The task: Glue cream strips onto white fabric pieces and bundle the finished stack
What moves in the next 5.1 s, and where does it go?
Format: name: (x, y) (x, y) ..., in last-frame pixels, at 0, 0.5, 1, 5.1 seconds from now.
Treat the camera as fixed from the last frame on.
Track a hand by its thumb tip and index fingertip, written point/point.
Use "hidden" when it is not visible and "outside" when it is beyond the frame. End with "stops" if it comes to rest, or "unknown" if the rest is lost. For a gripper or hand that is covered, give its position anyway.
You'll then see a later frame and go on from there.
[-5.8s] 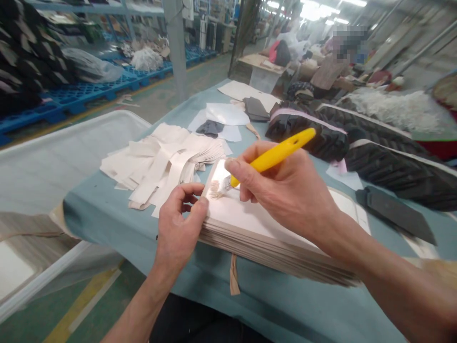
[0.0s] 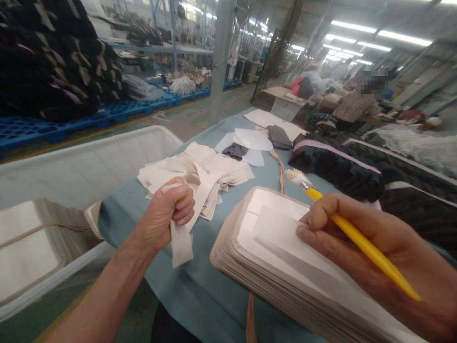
yellow-handled glue brush: (350, 232) (310, 217) (303, 215) outside
bunch of cream strips: (180, 229) (204, 226) (214, 225) (226, 222)
single cream strip: (303, 246) (281, 231) (277, 232) (319, 253)
left hand: (196, 188)/(174, 201) (225, 220)/(227, 219) (232, 218)/(241, 215) (254, 217)/(243, 207)
right hand: (295, 221)/(305, 228) (278, 214)/(286, 227) (274, 216)/(283, 226) (410, 302)/(411, 291)

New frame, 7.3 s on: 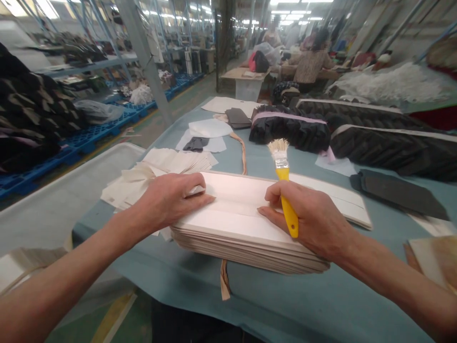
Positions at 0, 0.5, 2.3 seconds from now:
yellow-handled glue brush: (286, 188) (238, 181) (212, 285)
bunch of cream strips: (193, 191) (174, 194) outside
left hand: (208, 197)/(196, 197) (194, 196)/(184, 199) unknown
right hand: (263, 207)/(270, 203) (229, 204)/(228, 199) outside/(169, 327)

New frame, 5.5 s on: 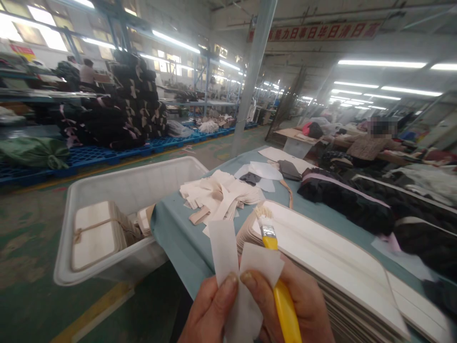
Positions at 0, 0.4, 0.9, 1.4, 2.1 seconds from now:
yellow-handled glue brush: (277, 276) (275, 264) (262, 253) (255, 240) (267, 248)
bunch of cream strips: (236, 281) (236, 274) (225, 259) (216, 254) (220, 241)
right hand: (243, 268)/(245, 286) (243, 249)/(251, 268) (234, 236)/(247, 259) (230, 231)/(248, 252) (240, 229)/(245, 245)

